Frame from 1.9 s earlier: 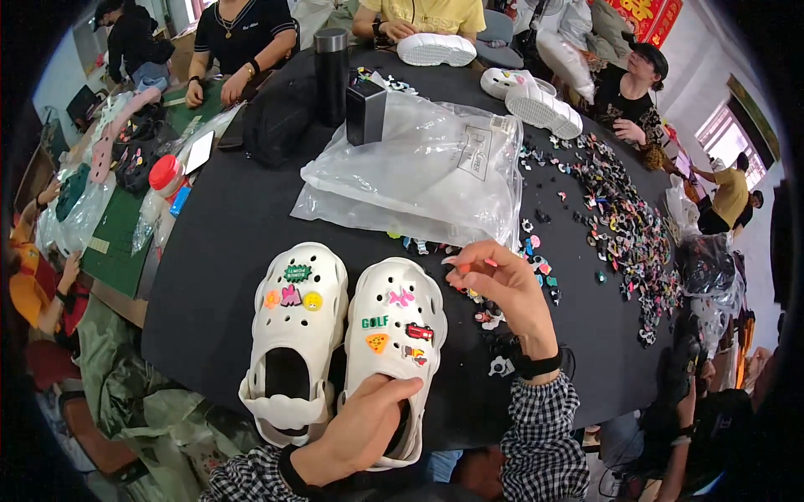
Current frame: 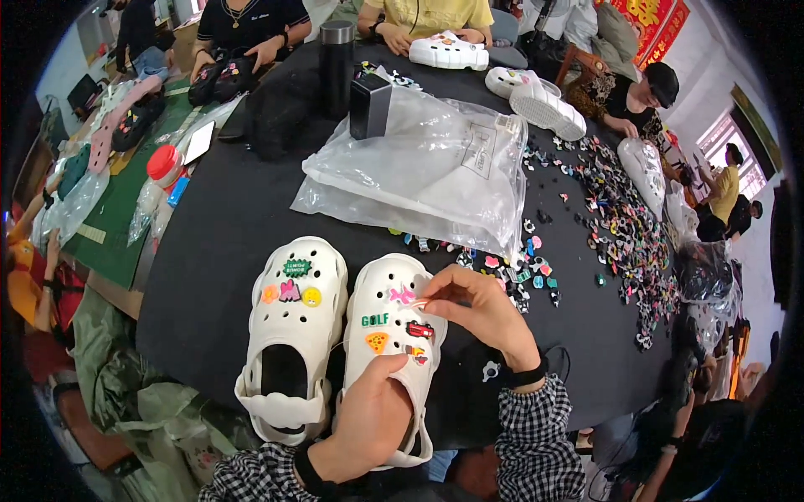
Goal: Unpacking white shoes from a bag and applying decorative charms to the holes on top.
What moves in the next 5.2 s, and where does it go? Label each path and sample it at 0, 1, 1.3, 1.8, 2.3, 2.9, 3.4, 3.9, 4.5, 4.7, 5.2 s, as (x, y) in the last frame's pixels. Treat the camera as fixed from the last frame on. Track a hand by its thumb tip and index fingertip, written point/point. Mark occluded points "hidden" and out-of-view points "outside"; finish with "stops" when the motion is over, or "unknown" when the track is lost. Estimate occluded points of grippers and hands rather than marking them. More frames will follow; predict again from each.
orange-red and white charm: (421, 302) (450, 293) (429, 328) (410, 351) (424, 348) (437, 354) (440, 351) (441, 352) (438, 348) stops
left hand: (405, 355)/(408, 332) (410, 354)/(418, 337) (402, 348)/(412, 333) (384, 343)/(411, 331) (401, 345)/(418, 331) (408, 349)/(420, 335) (410, 356)/(424, 341) (408, 359)/(420, 346) (403, 359)/(414, 345) stops
right hand: (425, 307)/(425, 295) (455, 302)/(446, 286) (441, 329)/(426, 319) (430, 366)/(410, 349) (429, 357)/(421, 344) (434, 360)/(435, 347) (439, 356)/(438, 349) (443, 358)/(443, 353) (442, 354)/(442, 348) stops

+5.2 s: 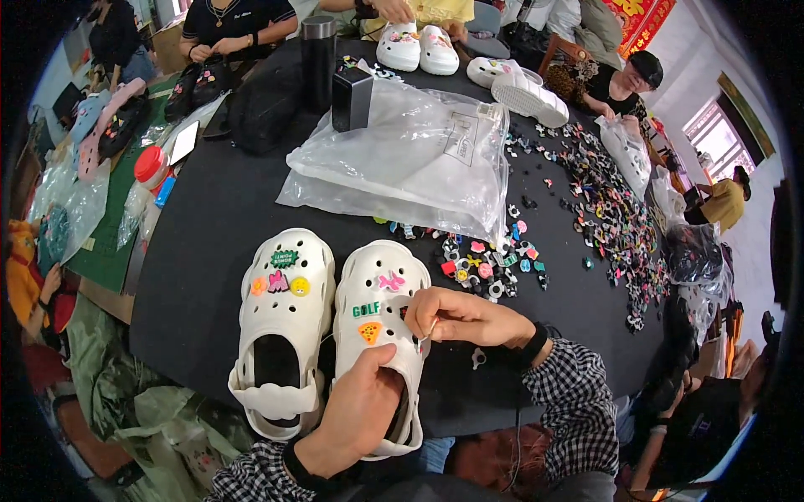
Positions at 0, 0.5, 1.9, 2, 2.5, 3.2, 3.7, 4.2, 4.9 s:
orange-red and white charm: (428, 330) (431, 333) (521, 277) (526, 293) (520, 289) hidden hidden hidden hidden
left hand: (391, 345)/(398, 329) (392, 347)/(400, 330) (397, 361)/(401, 334) (391, 364)/(398, 337) (387, 373)/(394, 337) (389, 373)/(397, 339) (390, 373)/(398, 344) (392, 362)/(404, 340) (376, 370)/(393, 341)
right hand: (434, 335)/(432, 334) (438, 338)/(435, 337) (515, 285)/(511, 265) (526, 291)/(520, 280) (523, 295)/(519, 283) (499, 294)/(497, 279) (483, 310)/(490, 300) (461, 350)/(452, 322) (462, 364)/(457, 349)

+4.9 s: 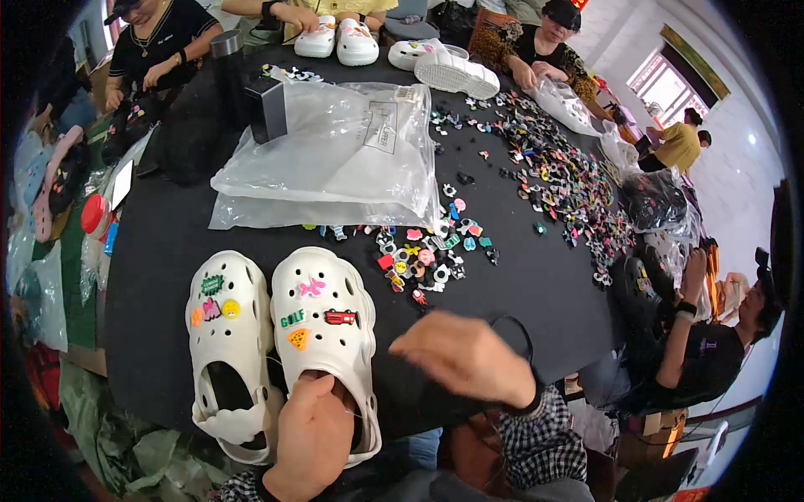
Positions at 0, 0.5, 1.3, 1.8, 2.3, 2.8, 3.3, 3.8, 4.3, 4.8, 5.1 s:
light blue flip-flop charm: hidden hidden hidden (487, 259) (507, 267) (372, 337) (356, 342) (352, 347) (352, 344) (343, 352) (338, 354)
left hand: (326, 379)/(341, 346) (325, 369)/(338, 337) (340, 361)/(351, 337) (345, 363)/(362, 353) (332, 362)/(342, 338) (340, 362)/(353, 338) (340, 358)/(353, 343) (344, 357)/(358, 341) (355, 357)/(366, 344) (339, 362)/(349, 383) (347, 362)/(360, 353)
right hand: (414, 359)/(404, 345) (497, 236)/(487, 218) (482, 250)/(481, 239) (496, 256)/(488, 248) (503, 283)/(504, 254) (382, 341)/(370, 320) (367, 340)/(357, 326) (367, 342)/(354, 332) (367, 333)/(310, 246) (358, 344)/(285, 259) (358, 346)/(280, 262)

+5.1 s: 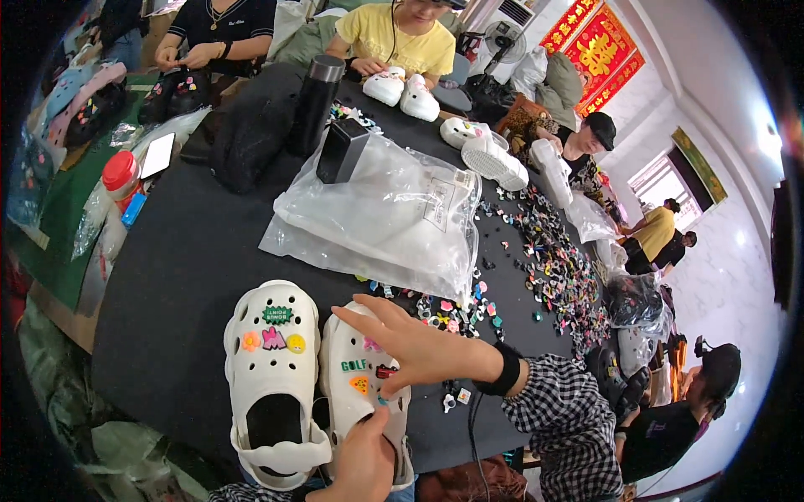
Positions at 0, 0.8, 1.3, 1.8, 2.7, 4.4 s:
light blue flip-flop charm: (382, 399) (379, 399) (396, 395) (404, 393) stops
left hand: (384, 406)/(391, 399) (390, 412)/(403, 404) (376, 411)/(397, 404) (371, 400)/(377, 378) (364, 404)/(354, 440) (369, 413)/(365, 436)
right hand: (390, 393)/(339, 307) (387, 389)/(335, 313) (390, 387)/(374, 311) (517, 320)/(515, 308) (502, 327)/(495, 322) (494, 324)/(498, 315)

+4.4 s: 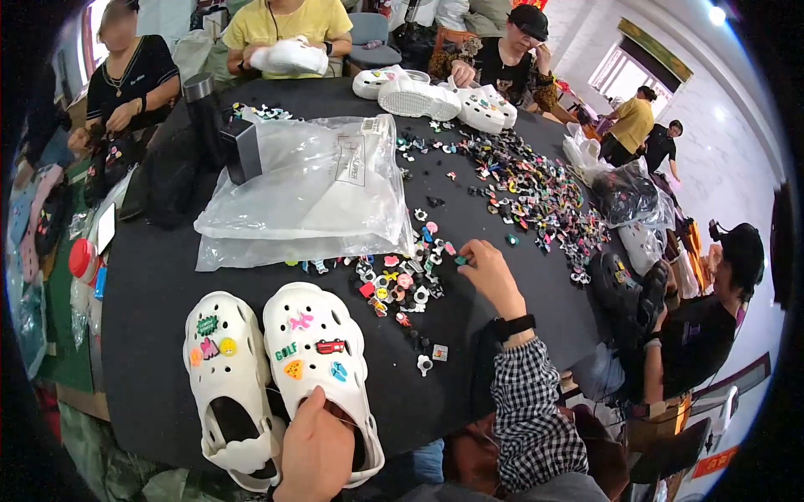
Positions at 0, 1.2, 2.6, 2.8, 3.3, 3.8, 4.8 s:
small pale charm: hidden hidden (447, 254) (441, 251) (434, 256) (430, 254) (425, 251)
left hand: (314, 399)/(313, 424) (305, 415)/(329, 388) outside (279, 501)/outside (190, 491)/(191, 471) (254, 499)/(251, 500) (242, 408)/(248, 381)
right hand: (461, 263)/(462, 253) (440, 259)/(437, 251) (453, 253)/(450, 247) (444, 253)/(441, 245) (434, 266)/(436, 251) (436, 263)/(434, 247) (441, 257)/(431, 246)

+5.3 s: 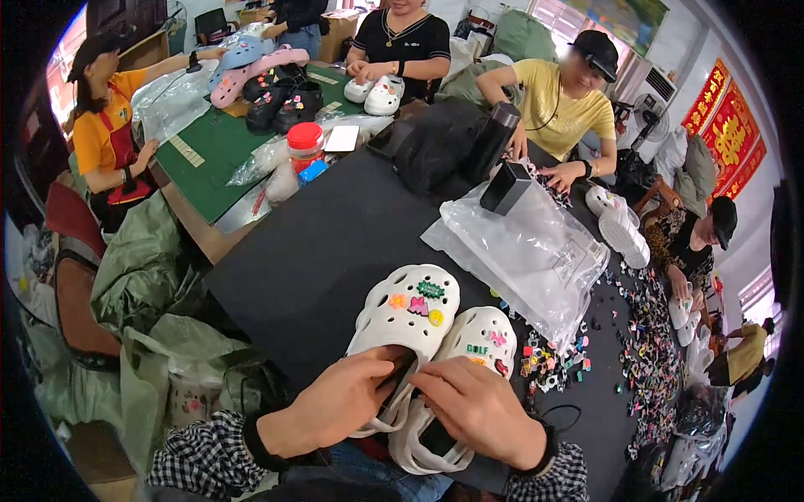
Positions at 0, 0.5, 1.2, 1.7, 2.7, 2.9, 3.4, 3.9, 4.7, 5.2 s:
small pale charm: (413, 380) (423, 361) (437, 330) (409, 308) (434, 289) (439, 284) (429, 293) (456, 295) (519, 311) (443, 315)
left hand: (386, 360)/(410, 351) (419, 327)/(428, 326) (421, 343)/(427, 336) (416, 346)/(418, 329) (416, 341)/(421, 330) (417, 340)/(424, 325) (415, 343)/(422, 327) (407, 346)/(411, 319) (403, 343)/(408, 322) (410, 349)/(417, 328)
right hand: (431, 399)/(418, 379) (425, 403)/(416, 381) (450, 343)/(441, 326) (420, 318)/(414, 301) (426, 311)/(428, 303) (446, 294)/(443, 282) (446, 302)/(439, 290) (470, 308)/(464, 295) (539, 321)/(529, 307) (445, 323)/(442, 309)

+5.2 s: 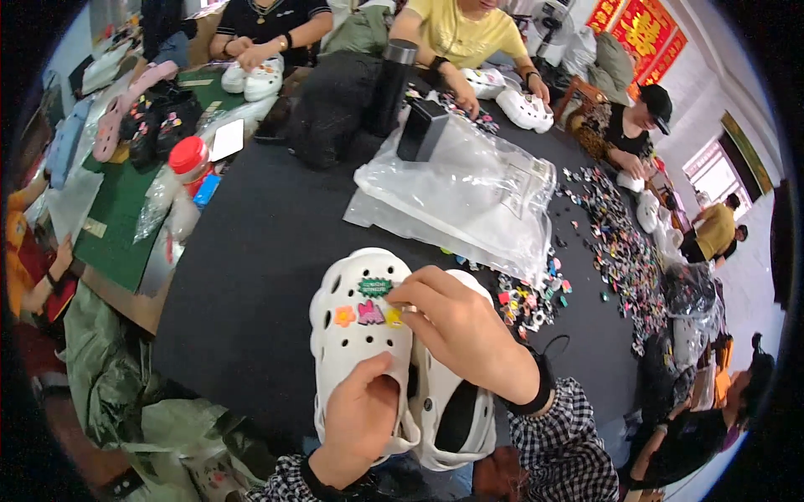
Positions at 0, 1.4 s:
right hand: (410, 315)/(401, 300) (407, 331)/(388, 311)

